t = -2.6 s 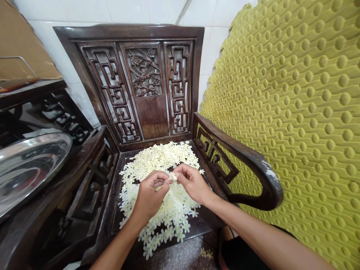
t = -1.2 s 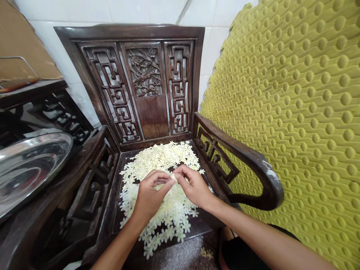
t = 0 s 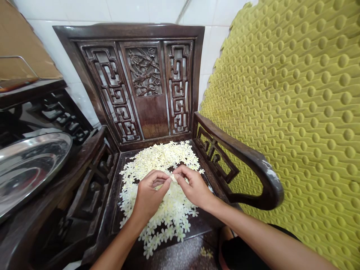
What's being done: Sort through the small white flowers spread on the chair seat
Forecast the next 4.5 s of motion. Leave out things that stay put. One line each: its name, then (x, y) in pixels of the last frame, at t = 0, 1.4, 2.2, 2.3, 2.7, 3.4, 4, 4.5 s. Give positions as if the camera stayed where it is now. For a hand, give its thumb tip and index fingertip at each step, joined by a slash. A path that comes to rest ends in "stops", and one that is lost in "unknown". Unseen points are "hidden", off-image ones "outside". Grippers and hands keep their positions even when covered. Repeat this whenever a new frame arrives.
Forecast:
small stack of white flowers: (173, 178) (175, 174) (174, 176) (174, 176) (173, 177) (176, 170) (170, 178) (170, 179)
right hand: (176, 175)/(174, 179) (178, 171)/(176, 173) (177, 173)/(175, 176) (177, 173)/(175, 176) (177, 174)/(175, 177) (180, 169)/(177, 170) (172, 178)/(171, 177) (175, 177)/(173, 179)

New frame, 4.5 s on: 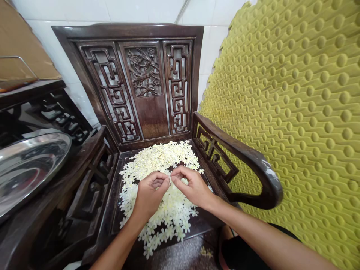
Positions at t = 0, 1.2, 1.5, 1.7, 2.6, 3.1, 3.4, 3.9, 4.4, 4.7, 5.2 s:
left hand: (169, 180)/(169, 180) (165, 177)/(163, 179) (160, 174)/(159, 176) (162, 172)/(161, 177) (170, 177)/(168, 176) (171, 178)/(169, 179) (173, 180)/(171, 179) (171, 178)/(170, 178) (169, 176)/(172, 179) stops

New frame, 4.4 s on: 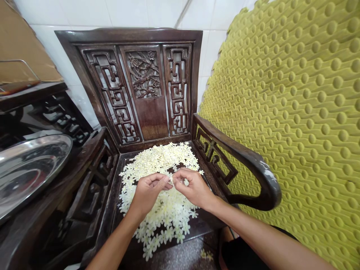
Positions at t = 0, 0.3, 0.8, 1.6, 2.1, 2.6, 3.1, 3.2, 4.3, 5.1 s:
small stack of white flowers: (171, 179) (171, 179) (170, 180) (169, 179) (161, 176) (170, 178) (170, 178) (170, 178) (173, 180) (170, 181)
left hand: (169, 177)/(171, 180) (169, 178)/(171, 182) (169, 179)/(171, 183) (167, 181)/(171, 183) (159, 176)/(161, 178) (171, 180)/(171, 179) (169, 178)/(167, 178) (168, 179)/(167, 178) (169, 181)/(171, 181) (167, 183)/(170, 185)
right hand: (176, 181)/(174, 184) (176, 181)/(174, 184) (175, 182)/(173, 186) (171, 181)/(169, 185) (178, 172)/(179, 177) (172, 177)/(171, 175) (171, 177)/(171, 178) (172, 176)/(171, 178) (173, 178)/(172, 181) (173, 180)/(172, 184)

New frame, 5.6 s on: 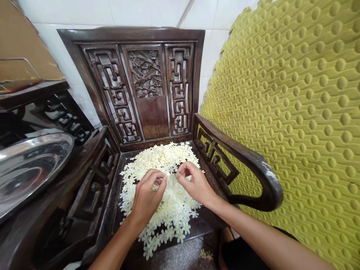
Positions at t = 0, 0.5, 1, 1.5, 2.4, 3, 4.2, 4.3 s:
left hand: (165, 178)/(167, 180) (169, 180)/(171, 181) stops
right hand: (178, 175)/(179, 175) (173, 179)/(172, 179) (177, 176)/(174, 182) (176, 176)/(174, 183) (175, 178)/(172, 184) (175, 177)/(173, 183) (176, 176)/(171, 179) (175, 177)/(172, 180)

